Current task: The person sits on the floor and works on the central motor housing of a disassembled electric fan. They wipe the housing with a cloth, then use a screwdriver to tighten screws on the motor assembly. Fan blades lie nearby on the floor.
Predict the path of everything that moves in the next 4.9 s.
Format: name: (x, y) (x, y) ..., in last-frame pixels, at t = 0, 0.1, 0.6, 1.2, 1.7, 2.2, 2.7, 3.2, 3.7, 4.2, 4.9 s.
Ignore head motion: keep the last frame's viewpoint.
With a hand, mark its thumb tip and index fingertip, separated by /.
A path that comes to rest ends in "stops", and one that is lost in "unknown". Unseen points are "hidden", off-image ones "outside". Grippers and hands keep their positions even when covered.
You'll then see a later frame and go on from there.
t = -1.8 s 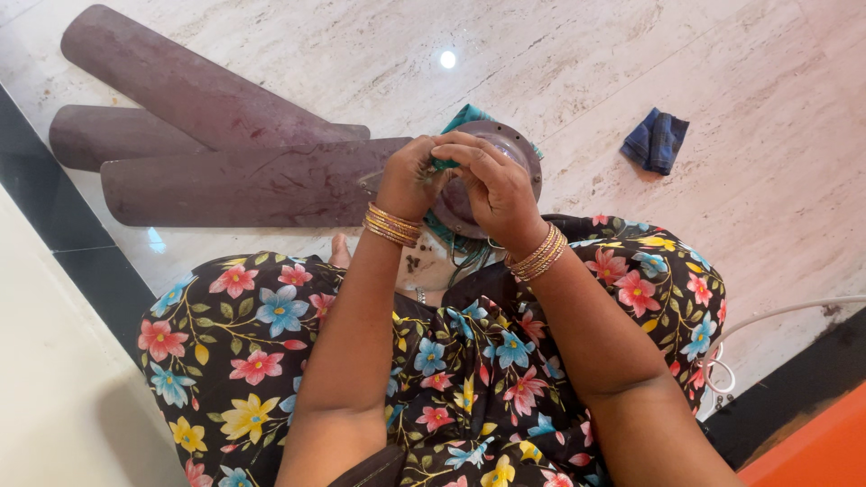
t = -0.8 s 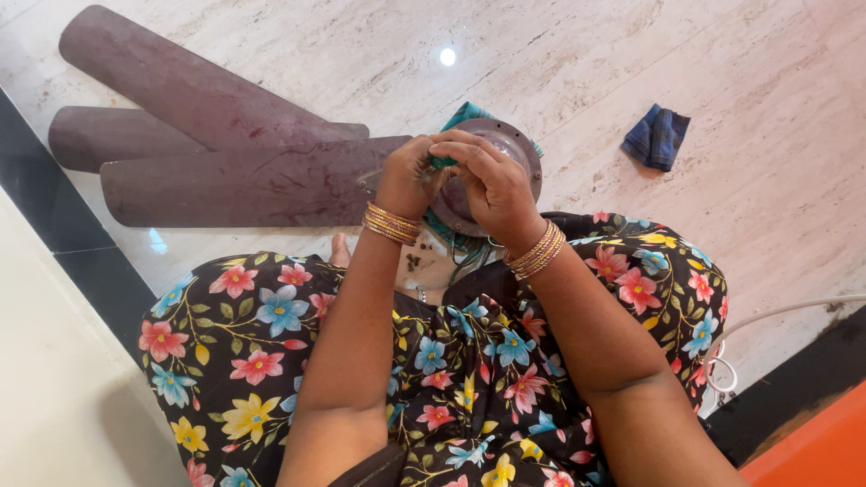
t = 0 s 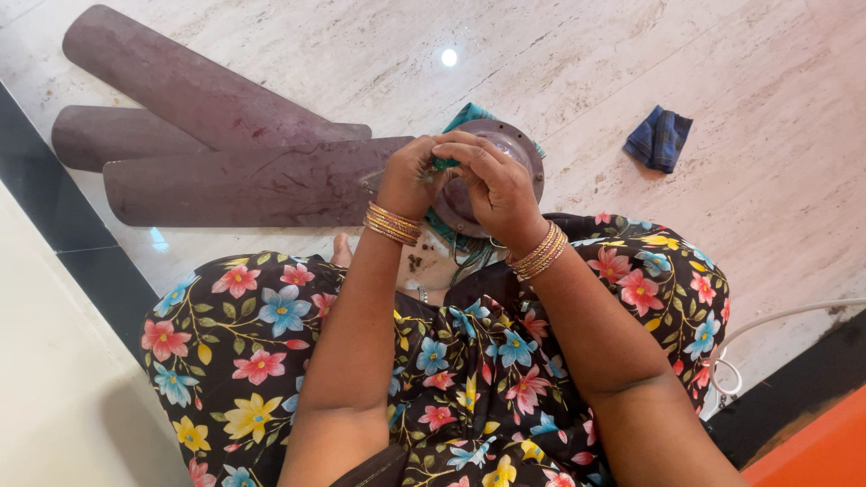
right hand: (463, 163)/(440, 147) (463, 163)/(440, 147) (456, 167)/(442, 147) (450, 172)/(450, 148) (448, 171)/(452, 144) (447, 170)/(462, 142) (455, 169)/(462, 144) (449, 170)/(469, 145) (444, 174)/(466, 140) (450, 193)/(458, 144) (477, 162)/(483, 129)

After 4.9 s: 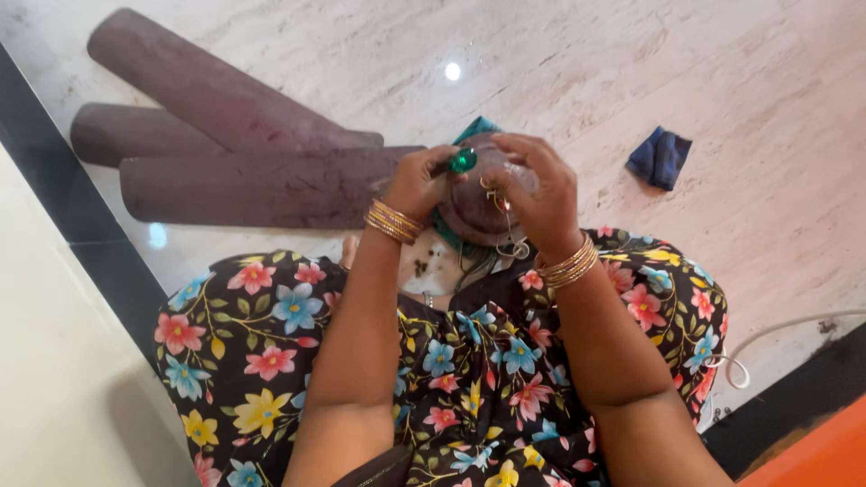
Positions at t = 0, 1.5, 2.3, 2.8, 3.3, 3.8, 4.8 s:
green-handled screwdriver: (461, 161) (428, 137) (431, 139) (430, 138) (431, 140) (440, 142) (452, 170)
left hand: (459, 174)/(463, 160) (461, 150)/(431, 144) (463, 152)/(432, 144) (463, 151)/(433, 145) (463, 152)/(431, 144) (462, 160)/(440, 149) (469, 195)/(449, 153)
right hand: (489, 173)/(497, 142) (475, 174)/(472, 157) (475, 173)/(472, 156) (473, 172)/(471, 155) (473, 174)/(471, 156) (472, 171)/(470, 156) (460, 187)/(466, 161)

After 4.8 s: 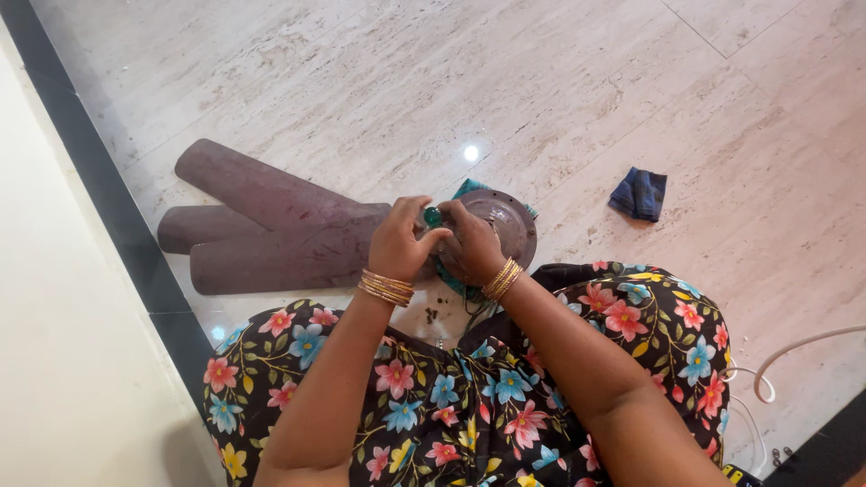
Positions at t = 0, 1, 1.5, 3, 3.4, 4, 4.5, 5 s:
left hand: (446, 235)/(426, 205) (432, 224)/(435, 192) (431, 222)/(433, 197) (436, 228)/(435, 202) stops

